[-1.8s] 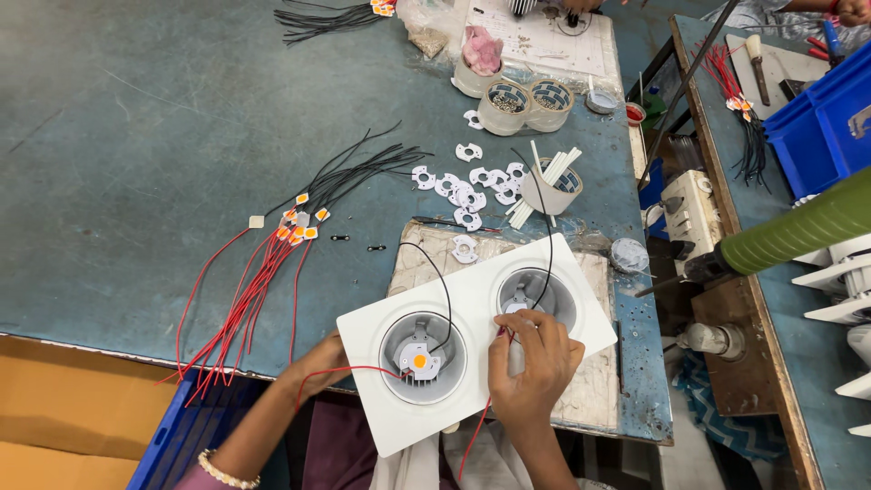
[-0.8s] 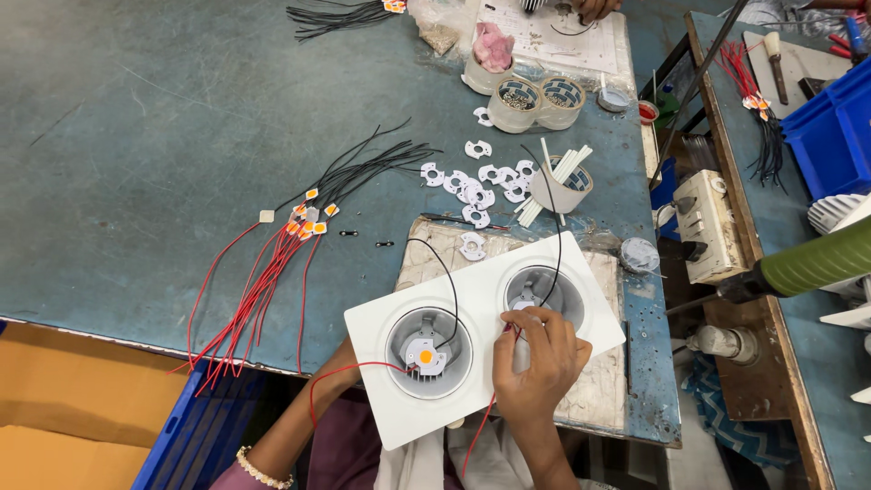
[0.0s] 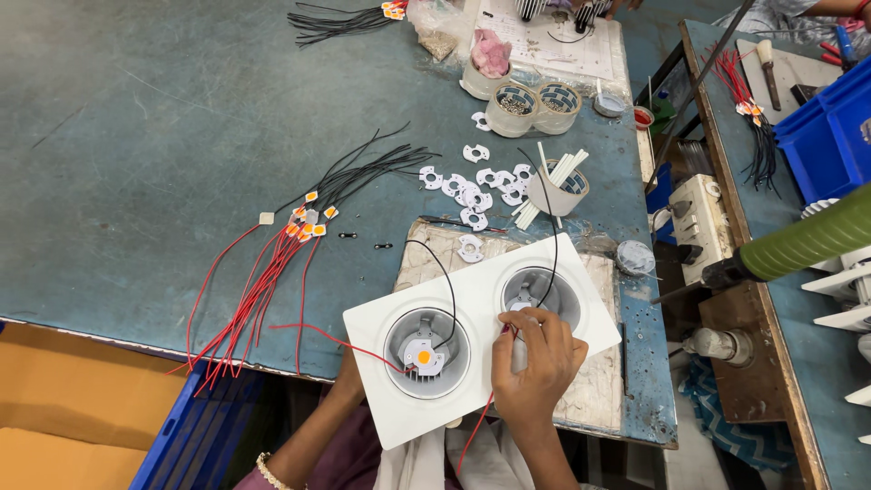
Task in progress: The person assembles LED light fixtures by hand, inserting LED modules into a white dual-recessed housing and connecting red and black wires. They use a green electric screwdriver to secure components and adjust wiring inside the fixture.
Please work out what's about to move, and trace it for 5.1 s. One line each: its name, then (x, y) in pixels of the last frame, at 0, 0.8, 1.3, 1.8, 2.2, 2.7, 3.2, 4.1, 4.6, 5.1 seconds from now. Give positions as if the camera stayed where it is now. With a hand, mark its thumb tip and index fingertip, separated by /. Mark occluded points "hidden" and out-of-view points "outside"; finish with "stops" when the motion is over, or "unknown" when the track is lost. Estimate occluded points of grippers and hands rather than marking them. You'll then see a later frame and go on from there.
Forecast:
white dual-recessed light housing: (480, 339) (479, 339) (478, 333) (472, 317) (465, 315) (470, 316) (458, 317) (469, 315) (477, 334) (474, 345)
left hand: (399, 350)/(396, 336) (413, 363)/(412, 327) (406, 340)/(406, 317) (407, 313)/(412, 300) (401, 301)/(418, 299) (402, 289)/(427, 298) (382, 295)/(404, 306) (397, 292)/(420, 304) (369, 297)/(398, 280) (355, 243)/(372, 243)
right hand: (504, 334)/(503, 317) (501, 331)/(499, 317) (459, 337)/(465, 297) (419, 307)/(419, 253) (419, 304)/(421, 254) (412, 306)/(428, 265) (413, 306)/(427, 264) (423, 301)/(433, 262) (585, 287)/(595, 266) (584, 291)/(590, 265)

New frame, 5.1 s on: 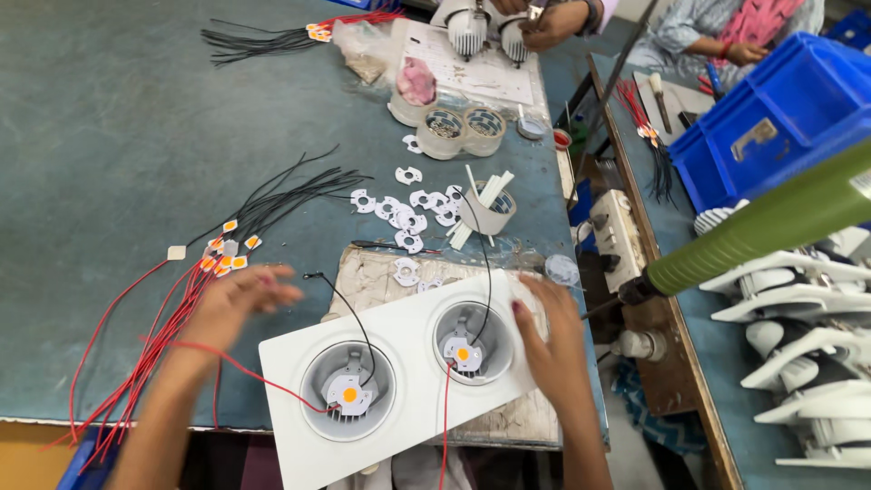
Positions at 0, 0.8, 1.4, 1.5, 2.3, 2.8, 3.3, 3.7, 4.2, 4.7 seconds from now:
white dual-recessed light housing: (408, 374) (400, 369) (397, 371) (397, 372) (395, 376) (396, 379) (401, 368) (405, 370) (408, 368) (404, 352)
left hand: (275, 275)/(296, 273) (432, 303)/(446, 307) (445, 308)/(459, 311) (446, 310)/(457, 312) (426, 202)/(425, 202) (445, 193)/(437, 178) (436, 296)/(439, 303) (437, 292)/(444, 306) (443, 301)/(451, 307) (425, 232)/(427, 233)
right hand: (512, 309)/(517, 283) (473, 345)/(480, 340) (461, 335)/(470, 336) (460, 332)/(469, 334) (468, 339)/(455, 321) (465, 381)/(455, 382) (490, 343)/(494, 351) (473, 334)/(480, 338) (460, 320)/(475, 325) (471, 281)/(469, 253)

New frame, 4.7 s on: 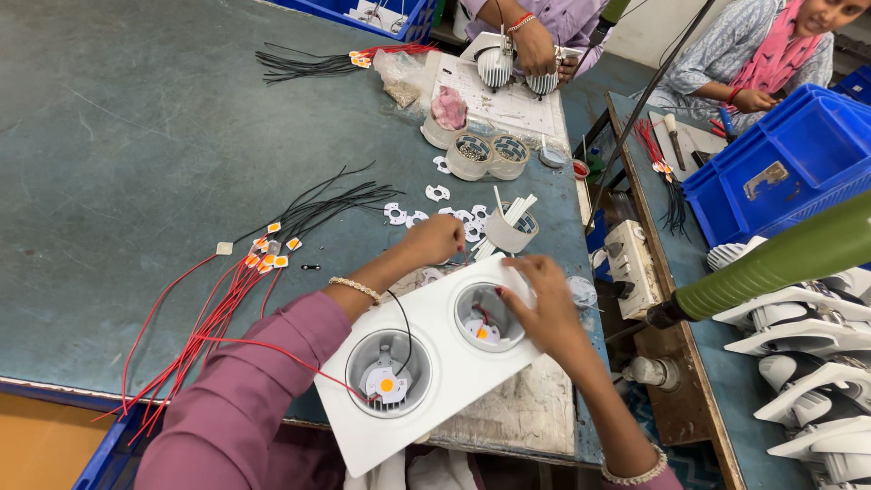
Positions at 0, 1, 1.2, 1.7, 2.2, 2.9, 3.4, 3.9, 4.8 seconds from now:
white dual-recessed light housing: (435, 357) (440, 397) (441, 394) (444, 390) (447, 384) (446, 383) (446, 380) (445, 385) (449, 369)
left hand: (459, 246)/(459, 247) (494, 378)/(487, 367) (493, 381)/(491, 370) (479, 374)/(490, 363) (485, 367)/(493, 353) (485, 369)/(491, 357) (483, 362)/(488, 360) (504, 301)/(487, 309) (519, 235)/(527, 239)
right hand: (505, 292)/(504, 266) (532, 393)/(531, 370) (533, 390)/(530, 361) (534, 385)/(533, 365) (536, 380)/(531, 371) (534, 376)/(509, 359) (532, 373)/(511, 352) (535, 343)/(521, 325) (594, 146)/(595, 148)

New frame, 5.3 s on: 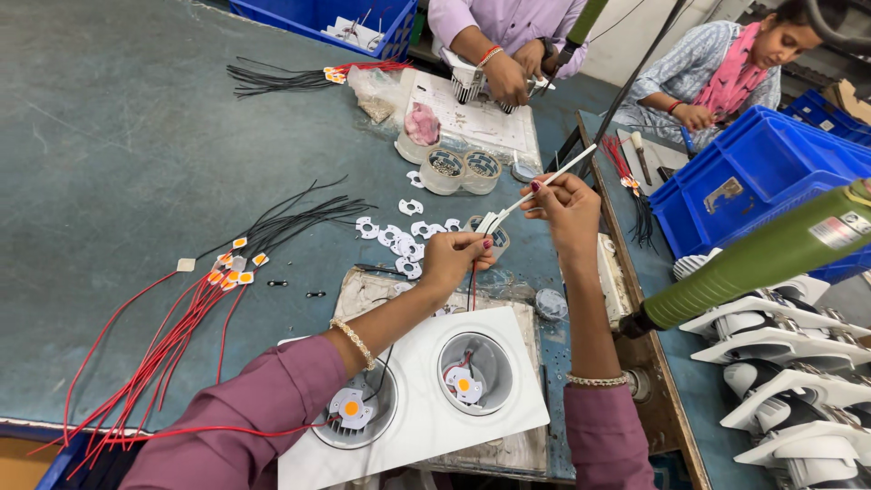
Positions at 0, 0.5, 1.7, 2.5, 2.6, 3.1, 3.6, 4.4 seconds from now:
thin white wire sleeve: (550, 178) (550, 182) (529, 191) (536, 207) (533, 208) (529, 237) (530, 263) (527, 275)
left hand: (488, 241)/(493, 241) (490, 244)/(495, 240) (497, 249)/(490, 232) (481, 286)/(488, 291) (480, 284)/(489, 289) (478, 305)/(485, 313) (475, 306)/(460, 307) (483, 320)/(463, 317)
right hand: (539, 183)/(536, 182) (545, 180)/(539, 182) (523, 192)/(519, 199) (518, 225)/(508, 228) (518, 226)/(508, 230) (517, 248)/(509, 258) (518, 273)/(509, 275) (505, 300)/(500, 303)

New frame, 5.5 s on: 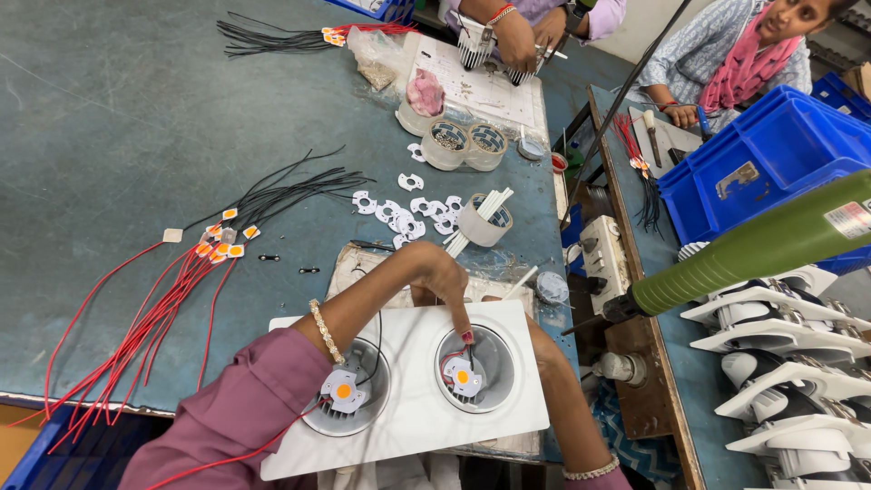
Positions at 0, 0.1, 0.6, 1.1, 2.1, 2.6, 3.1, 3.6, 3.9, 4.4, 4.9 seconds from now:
white dual-recessed light housing: (408, 385) (411, 383) (420, 372) (422, 372) (412, 391) (412, 390) (416, 389) (416, 390) (418, 388) (424, 382) (424, 378)
thin white wire sleeve: (519, 284) (517, 276) (490, 275) (509, 285) (505, 287) (518, 287) (510, 286) (520, 290) (498, 286) (509, 283) (527, 288)
right hand: (493, 312)/(476, 309) (496, 309)/(481, 305) (485, 306)/(471, 308) (496, 307)/(482, 305) (490, 319)/(477, 319) (498, 319)/(483, 318) (488, 327)/(474, 327) (496, 314)/(481, 315) (501, 338)/(484, 339) (496, 321)/(479, 320) (504, 327)/(489, 326)

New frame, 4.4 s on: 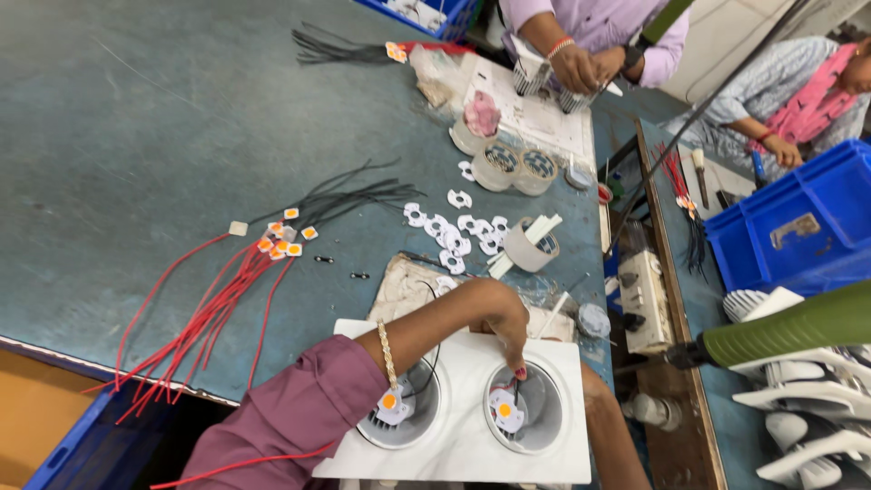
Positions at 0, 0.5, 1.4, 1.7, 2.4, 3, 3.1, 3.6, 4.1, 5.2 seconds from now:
white dual-recessed light housing: (460, 406) (459, 401) (449, 415) (450, 416) (454, 414) (454, 412) (454, 412) (454, 413) (432, 402) (433, 412)
thin white wire sleeve: (553, 314) (570, 322) (525, 310) (548, 304) (540, 309) (559, 321) (555, 316) (551, 317) (532, 309) (549, 322)
left hand: (517, 379)/(500, 359) (516, 378)/(497, 356) (512, 383)/(497, 345) (513, 382)/(500, 341) (516, 380)/(500, 342) (516, 377)/(503, 335) (516, 376)/(503, 334) (513, 375)/(498, 340) (491, 378)/(472, 339) (499, 372)/(483, 337)
right hand: (536, 352)/(518, 348) (543, 359)/(526, 355) (531, 363)/(512, 355) (540, 365)/(521, 354) (534, 362)/(516, 361) (555, 369)/(535, 372) (555, 368)/(534, 373) (571, 373)/(546, 362) (527, 357)/(510, 343) (521, 348)/(506, 344)

